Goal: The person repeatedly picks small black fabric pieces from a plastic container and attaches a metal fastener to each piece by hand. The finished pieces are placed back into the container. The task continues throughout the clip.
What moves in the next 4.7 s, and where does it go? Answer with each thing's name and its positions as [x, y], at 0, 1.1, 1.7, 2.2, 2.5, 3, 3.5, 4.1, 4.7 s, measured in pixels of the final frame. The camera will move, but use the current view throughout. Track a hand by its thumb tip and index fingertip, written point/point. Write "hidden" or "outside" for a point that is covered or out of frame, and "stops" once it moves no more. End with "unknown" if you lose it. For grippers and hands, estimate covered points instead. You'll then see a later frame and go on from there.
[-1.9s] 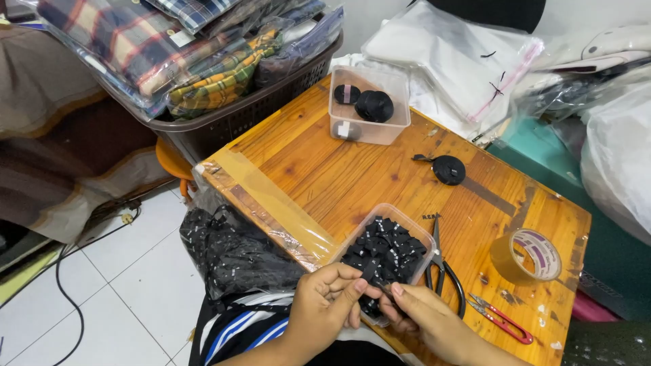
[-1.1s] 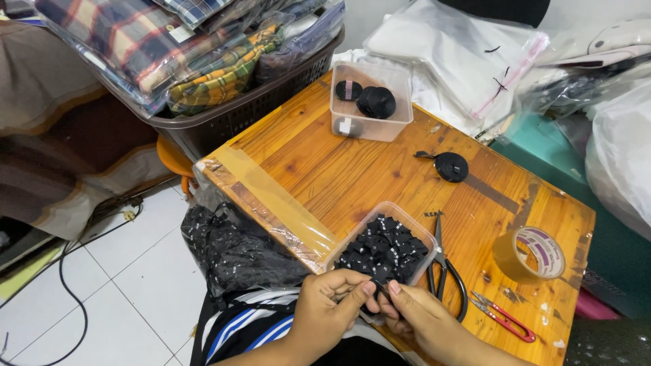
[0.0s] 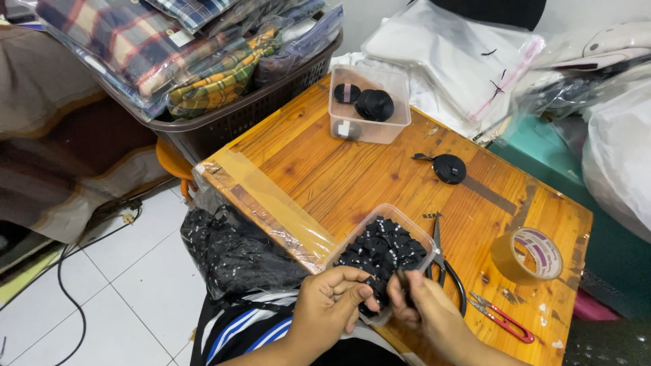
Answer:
black thread snips: [405, 287] [399, 293] [390, 297] [389, 296] [388, 296] [418, 287] [429, 273] [390, 297] [387, 296]
left hand: [369, 286]/[369, 283] [366, 280]/[368, 287] [376, 291]/[379, 297] [377, 291]/[380, 298] [377, 291]/[380, 298] [380, 295]/[383, 309] [375, 290]/[377, 295] stops
right hand: [411, 271]/[396, 307] [398, 279]/[391, 316] [393, 283]/[398, 317] [390, 282]/[403, 316] [388, 282]/[403, 317] [385, 292]/[384, 289] [407, 277]/[398, 275] [392, 284]/[397, 319] [390, 286]/[404, 318]

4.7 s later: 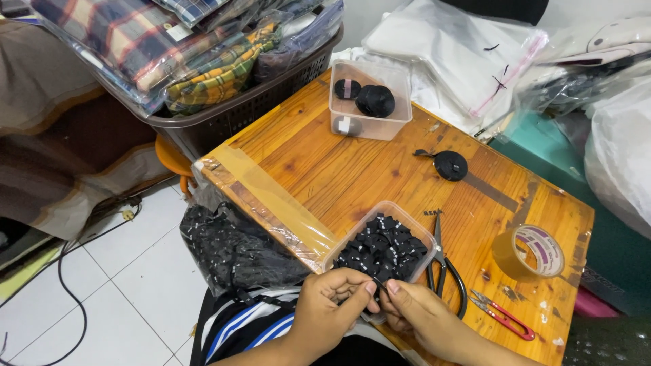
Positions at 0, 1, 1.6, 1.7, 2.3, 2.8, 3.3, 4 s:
black thread snips: [388, 294] [417, 275] [392, 295] stops
left hand: [372, 287]/[377, 292] [373, 288]/[373, 289] [368, 283]/[367, 280] [369, 283]/[368, 280] [374, 287]/[370, 282] [376, 288]/[372, 283] stops
right hand: [390, 284]/[405, 316] [423, 266]/[393, 287] [393, 280]/[398, 320] [393, 278]/[398, 320] [391, 279]/[399, 316] stops

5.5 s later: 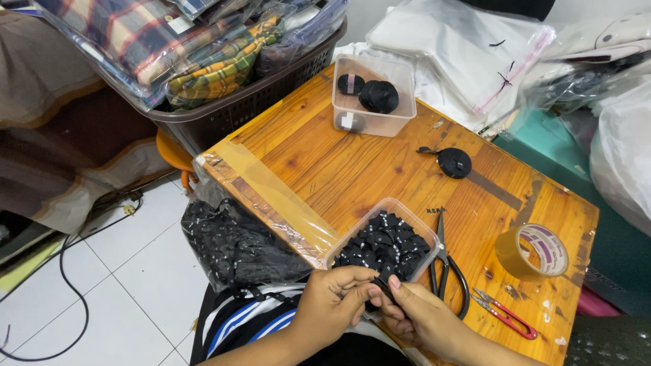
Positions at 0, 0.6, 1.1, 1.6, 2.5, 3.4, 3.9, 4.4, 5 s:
black thread snips: [389, 292] [387, 291] [389, 291] [397, 287] [428, 270] [441, 260] [398, 290] [393, 288] [389, 286]
left hand: [376, 286]/[383, 282] [377, 287]/[383, 283] [377, 289]/[383, 279] [375, 287]/[382, 273] [381, 293]/[380, 266] [380, 289]/[381, 289] [371, 278]/[373, 277] [379, 283]/[379, 286] [378, 284]/[381, 286]
right hand: [390, 275]/[391, 312] [390, 279]/[408, 314] [392, 275]/[396, 313] [401, 268]/[401, 311] [399, 268]/[399, 280] [407, 262]/[405, 268] [398, 273]/[390, 310] [396, 274]/[394, 309] [393, 277]/[401, 311]

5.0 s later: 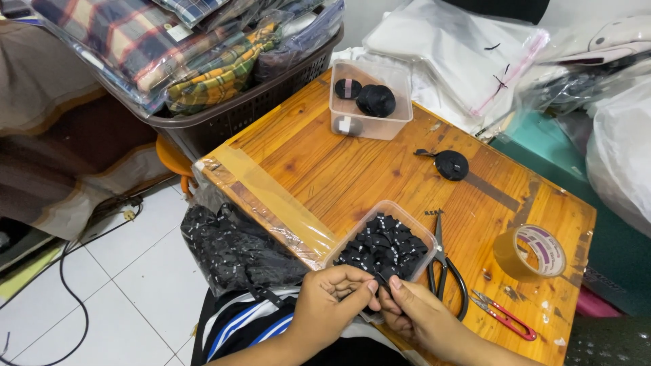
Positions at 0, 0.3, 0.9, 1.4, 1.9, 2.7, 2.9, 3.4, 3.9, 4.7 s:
black thread snips: [388, 288] [386, 288] [421, 279] [426, 265] [392, 292] [388, 289] [387, 288] [414, 283] [427, 280] [393, 290]
right hand: [391, 279]/[399, 313] [390, 280]/[402, 314] [388, 282]/[387, 288] [430, 256]/[399, 270] [393, 277]/[393, 314] [391, 279]/[397, 312] [391, 280]/[401, 312] [385, 289]/[383, 287] [434, 259]/[398, 282] [395, 277]/[384, 311]

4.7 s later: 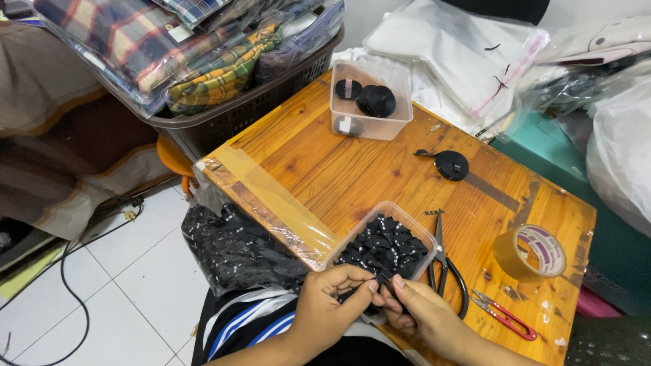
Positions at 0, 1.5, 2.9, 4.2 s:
black thread snips: [393, 290] [391, 290] [430, 272] [388, 292]
right hand: [395, 277]/[384, 311] [394, 278]/[402, 313] [398, 274]/[400, 278] [391, 280]/[399, 315]

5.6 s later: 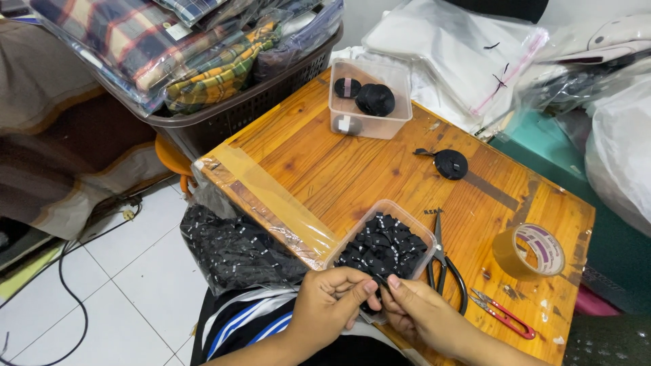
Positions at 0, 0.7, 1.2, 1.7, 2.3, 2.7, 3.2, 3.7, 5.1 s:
black thread snips: [387, 289] [428, 271] [430, 266] [388, 289] [391, 289] [387, 287] [384, 287] [413, 281] [388, 290]
left hand: [374, 283]/[377, 295] [380, 295]/[383, 295] [376, 290]/[376, 293] [369, 279]/[367, 283] [373, 282]/[373, 292] [373, 283]/[374, 292] [373, 284]/[373, 293] [379, 291]/[375, 298] [373, 286]/[372, 282]
right hand: [389, 279]/[405, 312] [399, 270]/[398, 275] [401, 269]/[402, 275] [390, 277]/[394, 313] [392, 274]/[397, 311] [388, 277]/[400, 311] [387, 279]/[404, 312] [381, 290]/[382, 284] [392, 278]/[398, 315]

